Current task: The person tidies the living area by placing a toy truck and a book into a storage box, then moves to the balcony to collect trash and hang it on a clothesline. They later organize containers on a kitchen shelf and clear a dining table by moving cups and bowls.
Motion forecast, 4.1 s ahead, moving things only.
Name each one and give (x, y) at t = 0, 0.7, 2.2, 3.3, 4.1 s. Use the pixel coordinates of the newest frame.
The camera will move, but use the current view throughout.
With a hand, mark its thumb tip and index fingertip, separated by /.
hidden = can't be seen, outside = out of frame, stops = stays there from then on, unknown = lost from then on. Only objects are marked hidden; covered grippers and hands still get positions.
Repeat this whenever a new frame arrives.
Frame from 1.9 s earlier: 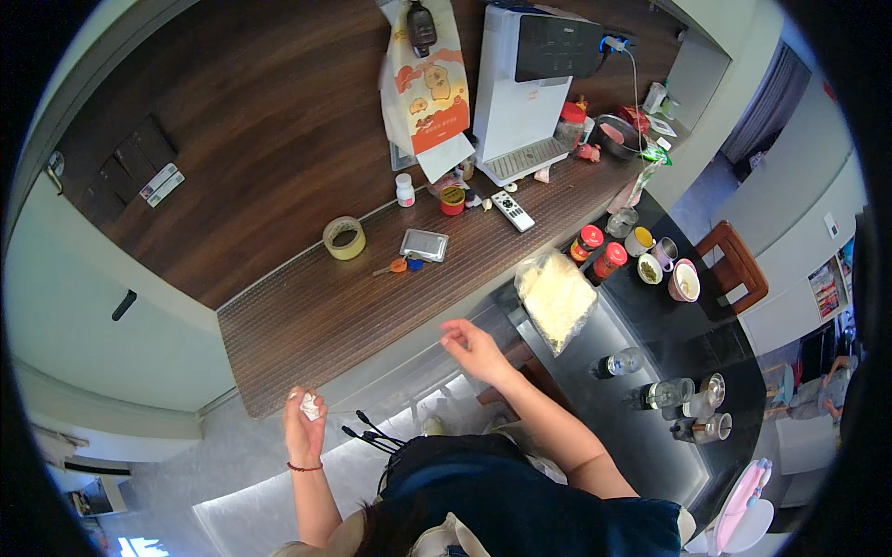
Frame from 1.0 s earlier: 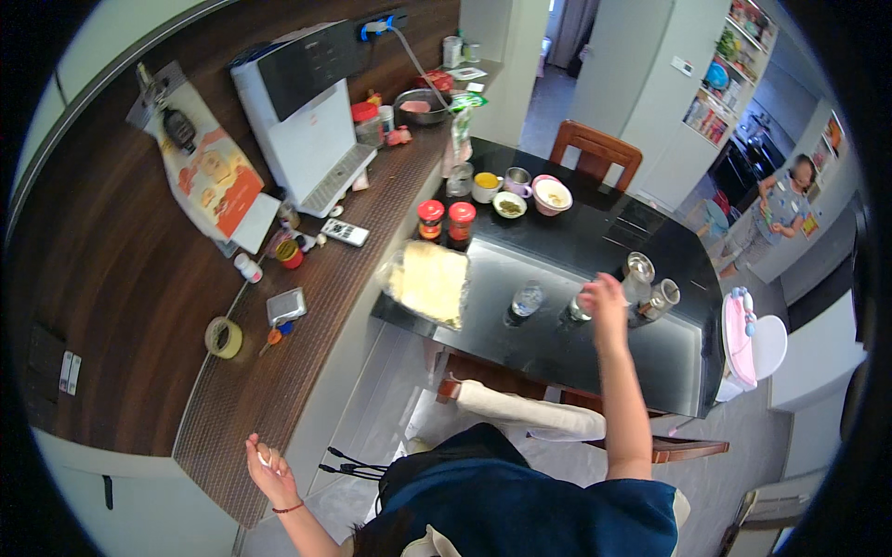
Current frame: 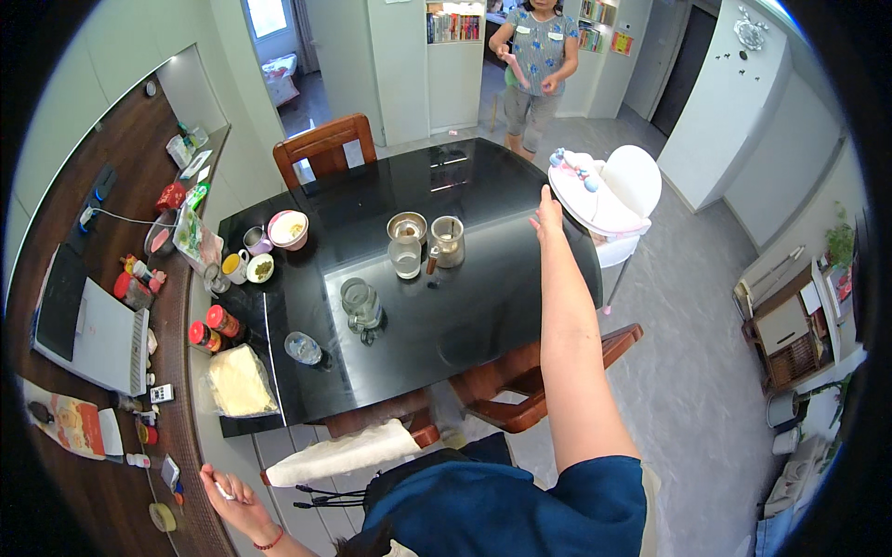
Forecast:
crumpled white tissue: (224, 490) (258, 521) (283, 539) outside outside
green and pink cleaning cloth: (519, 72) (519, 72) (249, 556) hidden hidden
left hand: (202, 478)/(207, 465) (233, 512)/(243, 501) (279, 522)/(278, 509) outside unknown
right hand: (546, 185)/(548, 200) (545, 157)/(542, 172) (262, 463)/(266, 466) outside outside

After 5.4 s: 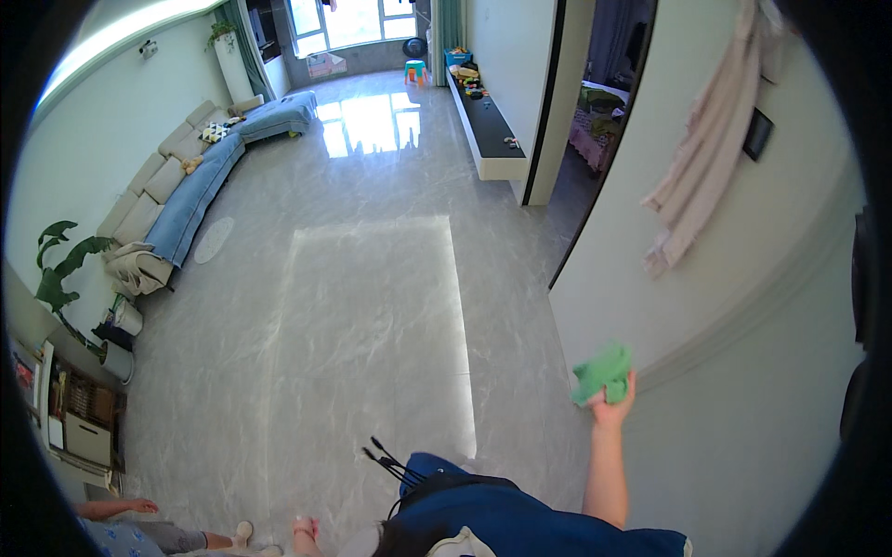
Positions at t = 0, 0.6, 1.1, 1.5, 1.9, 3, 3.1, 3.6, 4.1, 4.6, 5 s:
crumpled white tissue: hidden hidden hidden hidden hidden hidden (449, 91) (455, 65) (455, 68) (450, 67) (456, 62)
green and pink cleaning cloth: (602, 375) (519, 228) (505, 173) (452, 140) (466, 152) (465, 127) (460, 119) (449, 73) (450, 77) (448, 76) (450, 68)
left hand: (315, 519)/(319, 518) (322, 291)/(322, 291) (339, 264)/(340, 266) (312, 233)/(313, 234) (338, 141)/(336, 144) (437, 103)/(436, 105) (453, 94)/(452, 97) (450, 64)/(454, 69) (451, 68)/(452, 72) (450, 69)/(451, 70) (455, 63)/(458, 66)
right hand: (631, 370)/(620, 359) (546, 226)/(537, 220) (517, 168)/(514, 168) (463, 136)/(466, 138) (473, 149)/(475, 153) (464, 126)/(468, 129) (461, 118)/(465, 121) (454, 68)/(459, 74) (448, 81)/(453, 87) (441, 81)/(446, 83) (448, 71)/(454, 72)

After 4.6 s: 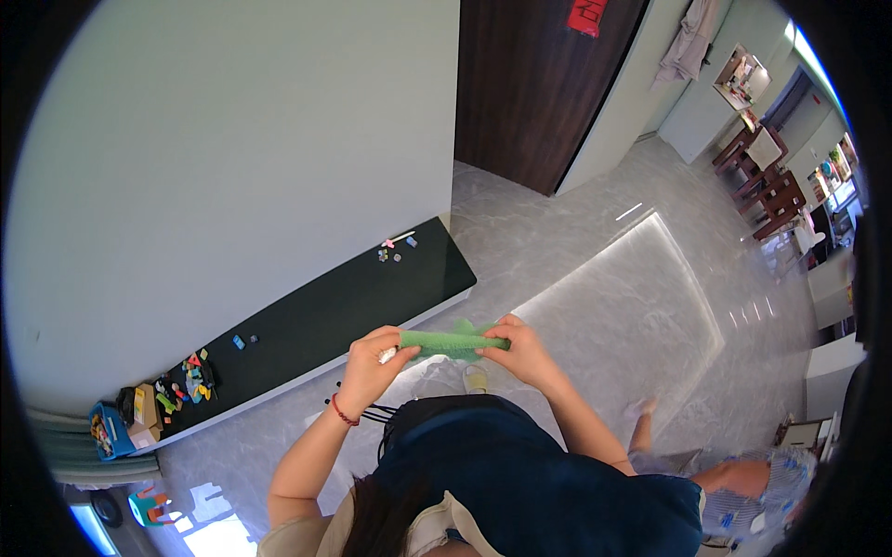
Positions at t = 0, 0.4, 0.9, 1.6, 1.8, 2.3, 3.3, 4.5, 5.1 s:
crumpled white tissue: (387, 355) (378, 330) (446, 346) (391, 330) (383, 331) (287, 370) hidden hidden hidden
green and pink cleaning cloth: (452, 343) (460, 325) (424, 292) (456, 336) (454, 341) (508, 322) (463, 273) (458, 258) (444, 253)
left hand: (415, 348)/(415, 343) (412, 321)/(414, 309) (453, 339)/(460, 318) (419, 325)/(402, 307) (411, 332)/(403, 326) (288, 350)/(310, 355) (255, 434)/(257, 420) (280, 434)/(277, 419) (286, 442)/(283, 428)
right hand: (482, 356)/(484, 336) (517, 311)/(492, 299) (490, 302)/(463, 305) (476, 302)/(432, 291) (473, 308)/(431, 303) (538, 304)/(509, 289) (471, 254)/(446, 245) (476, 251)/(459, 245) (460, 247)/(450, 242)

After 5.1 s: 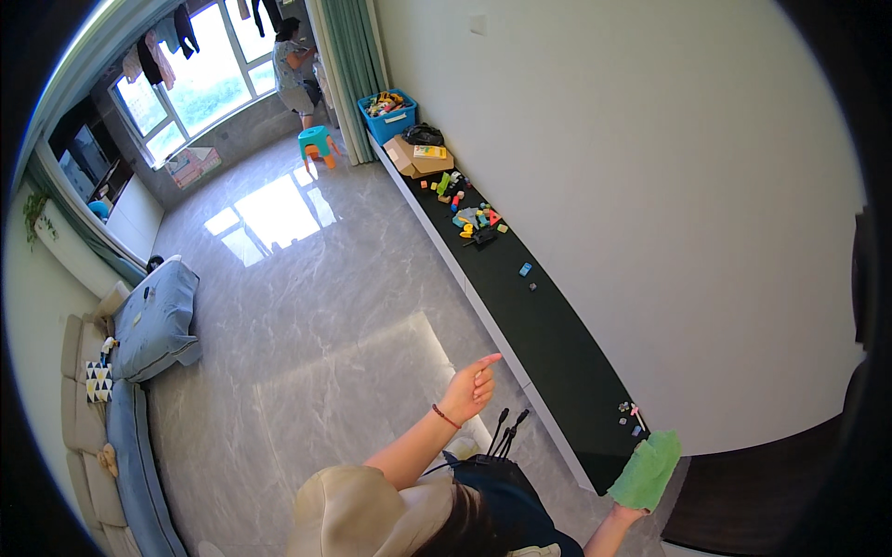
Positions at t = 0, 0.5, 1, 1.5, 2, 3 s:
green and pink cleaning cloth: (645, 472) (644, 479) (643, 479) (655, 485) outside hidden
right hand: (652, 485)/(653, 475) (647, 489)/(650, 483) (647, 492)/(651, 483) (678, 480)/(685, 460) outside unknown

